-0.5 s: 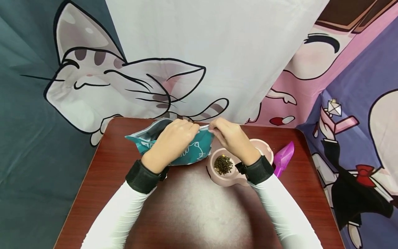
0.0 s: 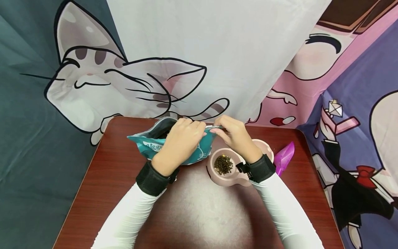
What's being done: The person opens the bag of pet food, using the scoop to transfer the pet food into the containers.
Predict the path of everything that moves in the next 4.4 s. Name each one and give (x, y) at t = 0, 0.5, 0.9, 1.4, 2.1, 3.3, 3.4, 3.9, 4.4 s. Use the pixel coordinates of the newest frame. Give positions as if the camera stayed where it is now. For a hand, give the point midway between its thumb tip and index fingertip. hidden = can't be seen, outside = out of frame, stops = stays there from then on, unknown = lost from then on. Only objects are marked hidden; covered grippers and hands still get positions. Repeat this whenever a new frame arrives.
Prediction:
left hand: (198, 131) (196, 131) (197, 130) (193, 129) (194, 131) (188, 131) (186, 132) (181, 132) (180, 131)
right hand: (207, 130) (203, 129) (207, 130) (206, 128) (203, 129) (198, 129) (198, 129) (199, 128) (192, 128)

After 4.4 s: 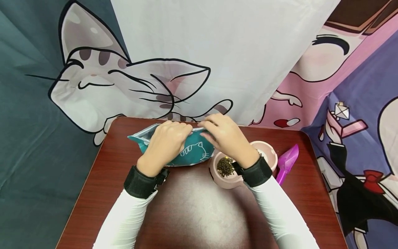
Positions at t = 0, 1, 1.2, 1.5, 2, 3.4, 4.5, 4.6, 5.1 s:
left hand: (183, 133) (178, 133) (178, 134) (177, 134) (178, 134) (168, 134) (161, 136) stops
right hand: (195, 130) (193, 129) (193, 129) (185, 131) (184, 131) (179, 133) (173, 132) (172, 132) (169, 133)

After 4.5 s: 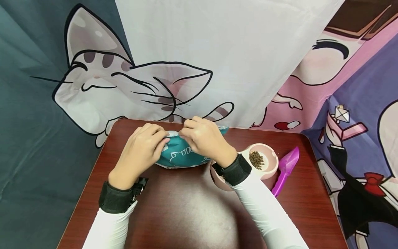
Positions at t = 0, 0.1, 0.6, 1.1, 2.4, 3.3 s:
left hand: (164, 137) (162, 137) (162, 137) (154, 138) (146, 139) (140, 141)
right hand: (176, 134) (175, 134) (172, 134) (172, 135) (159, 137) (160, 137)

